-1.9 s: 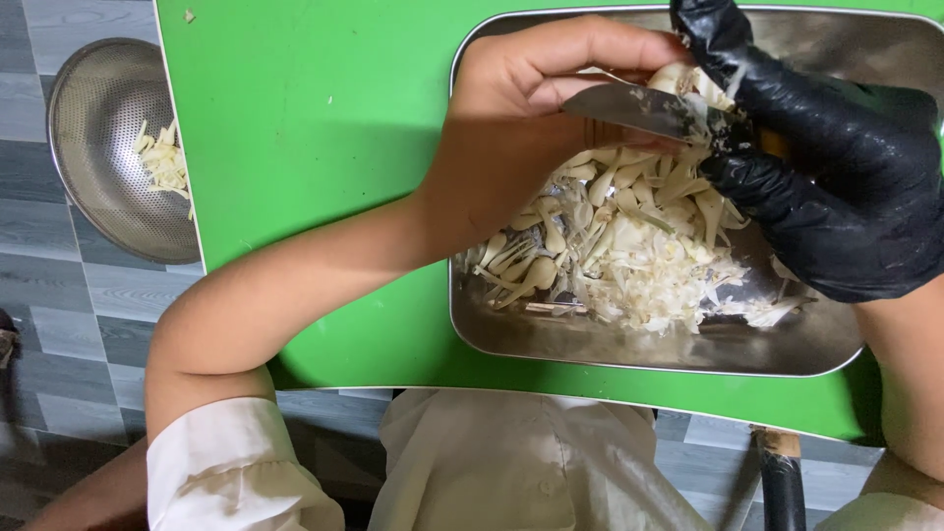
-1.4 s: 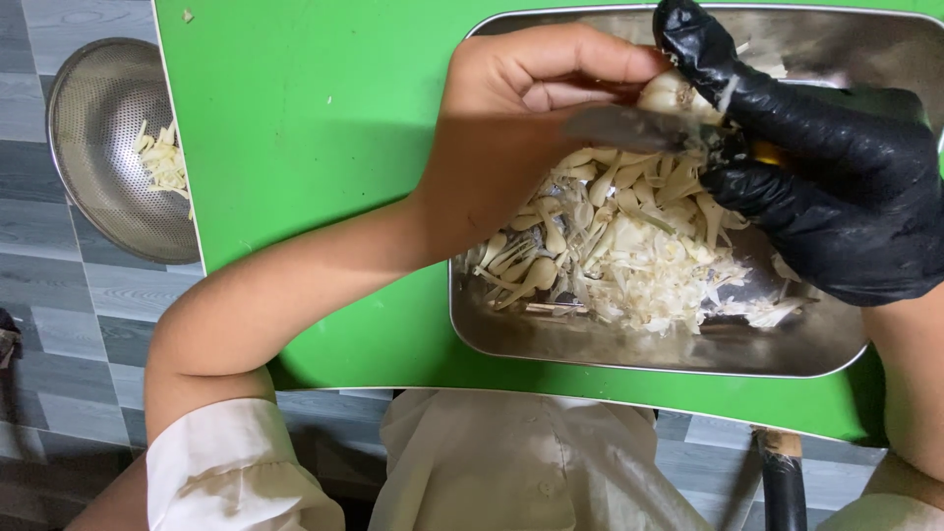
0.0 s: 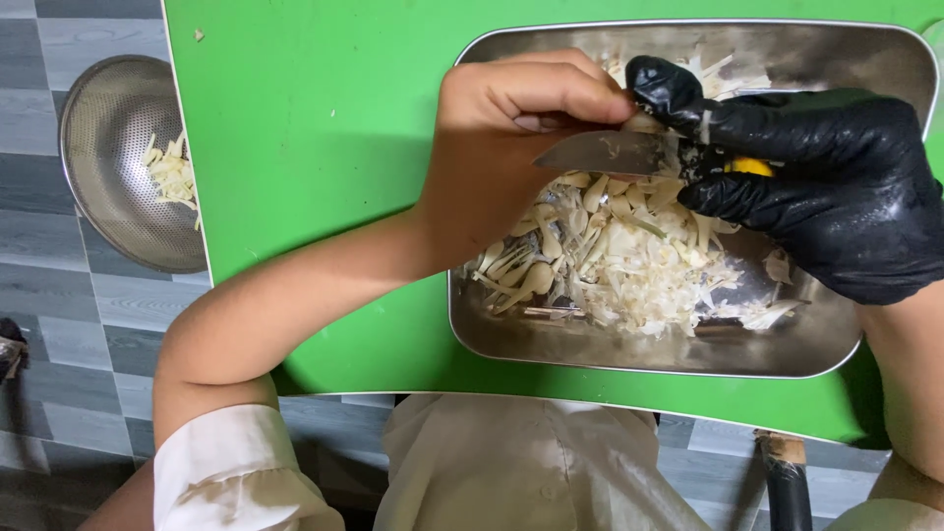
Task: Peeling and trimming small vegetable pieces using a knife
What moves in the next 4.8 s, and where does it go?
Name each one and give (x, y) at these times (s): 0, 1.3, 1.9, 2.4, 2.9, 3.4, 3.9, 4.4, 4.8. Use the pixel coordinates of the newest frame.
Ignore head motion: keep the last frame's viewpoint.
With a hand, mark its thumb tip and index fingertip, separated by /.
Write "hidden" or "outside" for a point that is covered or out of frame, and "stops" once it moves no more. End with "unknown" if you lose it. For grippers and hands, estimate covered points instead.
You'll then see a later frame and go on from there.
small knife with yellow handle: (661, 155) (698, 119) (677, 141) (661, 152) (652, 152) (643, 153) (716, 119) (789, 85) (660, 158)
small garlic bulb: (646, 124) (661, 139) (659, 106) (647, 121) (645, 124) (653, 135) (659, 144) (651, 99) (655, 116)
left hand: (635, 149)/(627, 119) (651, 166)/(660, 133) (637, 135)/(645, 97) (635, 138)/(631, 127) (647, 151)/(631, 158) (656, 159)/(634, 178) (651, 162)/(662, 148) (641, 115)/(683, 112) (644, 119)/(629, 149)
right hand: (693, 208)/(695, 119) (704, 183)/(698, 77) (706, 187)/(697, 78) (690, 197)/(685, 109) (678, 197)/(670, 107) (672, 196)/(679, 109) unknown

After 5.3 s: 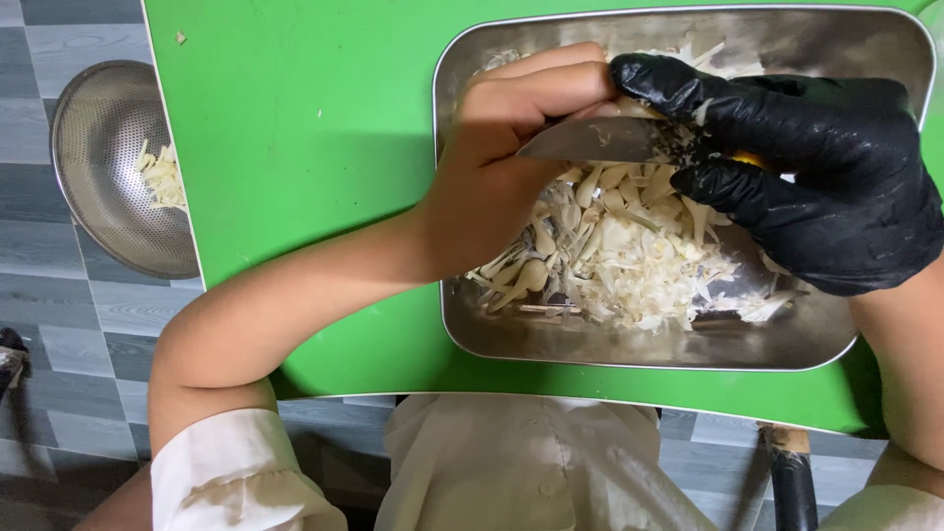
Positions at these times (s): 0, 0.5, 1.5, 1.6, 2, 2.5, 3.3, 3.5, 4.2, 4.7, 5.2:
small knife with yellow handle: (646, 142) (642, 146) (628, 179) (622, 179) (680, 145) (637, 173) (673, 124) (647, 133) (629, 139) (655, 125) (643, 126)
small garlic bulb: (634, 108) hidden hidden hidden hidden hidden (653, 85) (643, 97) (643, 100) (643, 102) (651, 97)
left hand: (613, 113)/(577, 170) (622, 124)/(602, 175) (623, 130)/(629, 161) (620, 130)/(634, 156) (619, 114)/(647, 159) (614, 128)/(646, 142) (622, 96)/(664, 63) (632, 125)/(643, 61) (642, 130)/(600, 148) (635, 145)/(610, 95) (641, 165)/(604, 145)
right hand: (673, 168)/(673, 81) (678, 177)/(677, 123) (673, 201)/(671, 158) (673, 195)/(669, 148) (708, 192)/(699, 94) (668, 202)/(652, 116) (697, 158)/(692, 34) (680, 147)/(679, 51) (670, 185)/(668, 119) (689, 173)/(674, 78) (687, 185)/(671, 110)

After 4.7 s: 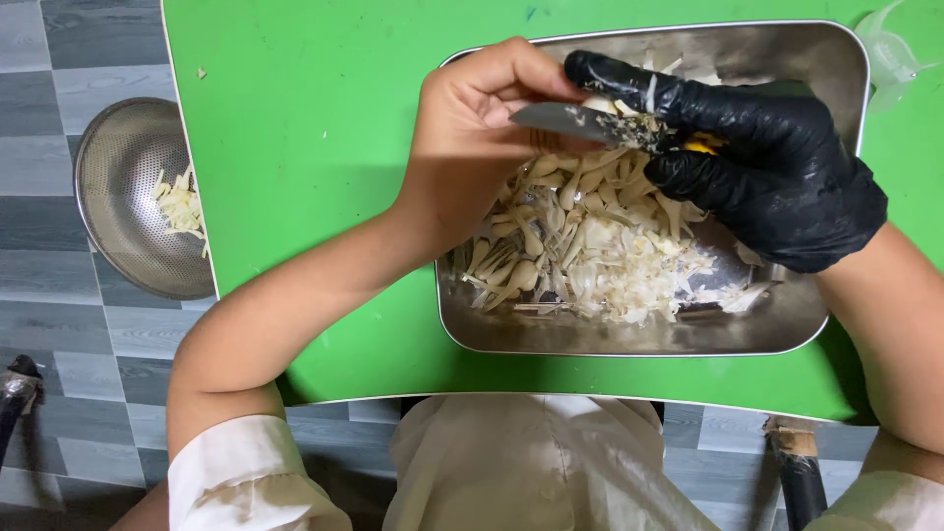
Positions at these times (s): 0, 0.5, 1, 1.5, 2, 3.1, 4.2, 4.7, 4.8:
small knife with yellow handle: (619, 130) (608, 130) (632, 126) (611, 123) (638, 127) (600, 146) (618, 116) (599, 138) (597, 129)
small garlic bulb: (602, 108) (607, 102) (612, 96) (609, 99) (605, 102) hidden (598, 143) (587, 111) (582, 104)
left hand: (599, 145)/(574, 102) (604, 161)/(570, 145) (587, 115)/(611, 94) (556, 139)/(592, 145) (573, 99)/(599, 131) (570, 141)/(575, 162) (587, 129)/(611, 159) (560, 121)/(589, 124) (566, 94)/(589, 116)
right hand: (652, 170)/(633, 88) (651, 180)/(631, 116) (652, 158)/(625, 65) (650, 155)/(635, 103) (669, 165)/(653, 83) (638, 185)/(617, 125) (668, 173)/(655, 118) (637, 170)/(615, 95) (635, 167)/(618, 96)

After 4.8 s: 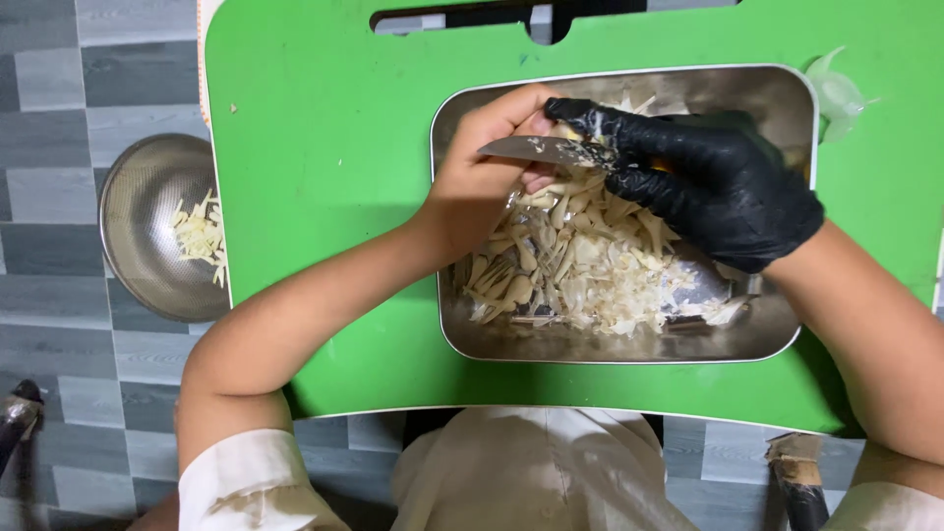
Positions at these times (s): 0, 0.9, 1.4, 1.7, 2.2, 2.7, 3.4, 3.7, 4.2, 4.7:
small knife with yellow handle: (581, 153) (601, 138) (590, 157) (581, 151) (573, 143) (615, 112) (590, 161) (584, 148) (587, 163) (591, 116)
small garlic bulb: (566, 131) (575, 109) (577, 132) (573, 129) (565, 164) (585, 133) (580, 123) (586, 122) (584, 122) (582, 142)
left hand: (552, 123)/(572, 141) (566, 145)/(573, 99) (573, 145)/(572, 133) (569, 174)/(567, 157) (553, 169)/(558, 170) (574, 142)/(607, 115) (579, 136)/(589, 117) (557, 168)/(585, 133) (575, 135)/(589, 120) (576, 141)/(586, 137)
right hand: (616, 186)/(598, 125) (620, 170)/(602, 79) (617, 183)/(597, 118) (629, 181)/(611, 151) (610, 171)/(591, 120) (644, 166)/(626, 107) (612, 175)/(590, 87) (615, 166)/(595, 94) (615, 175)/(592, 86) (627, 150)/(603, 98)

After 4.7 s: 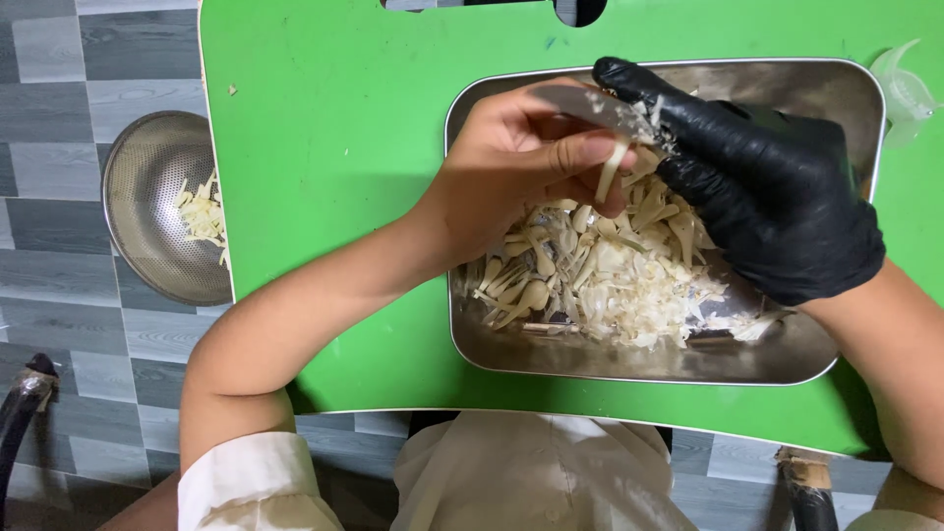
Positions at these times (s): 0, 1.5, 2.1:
small knife with yellow handle: (625, 119) (627, 142) (702, 69)
left hand: (611, 155)/(620, 147) (604, 170)/(605, 164) (602, 158)/(608, 117)
right hand: (664, 159)/(640, 100) (676, 185)/(675, 138) (703, 157)/(694, 98)

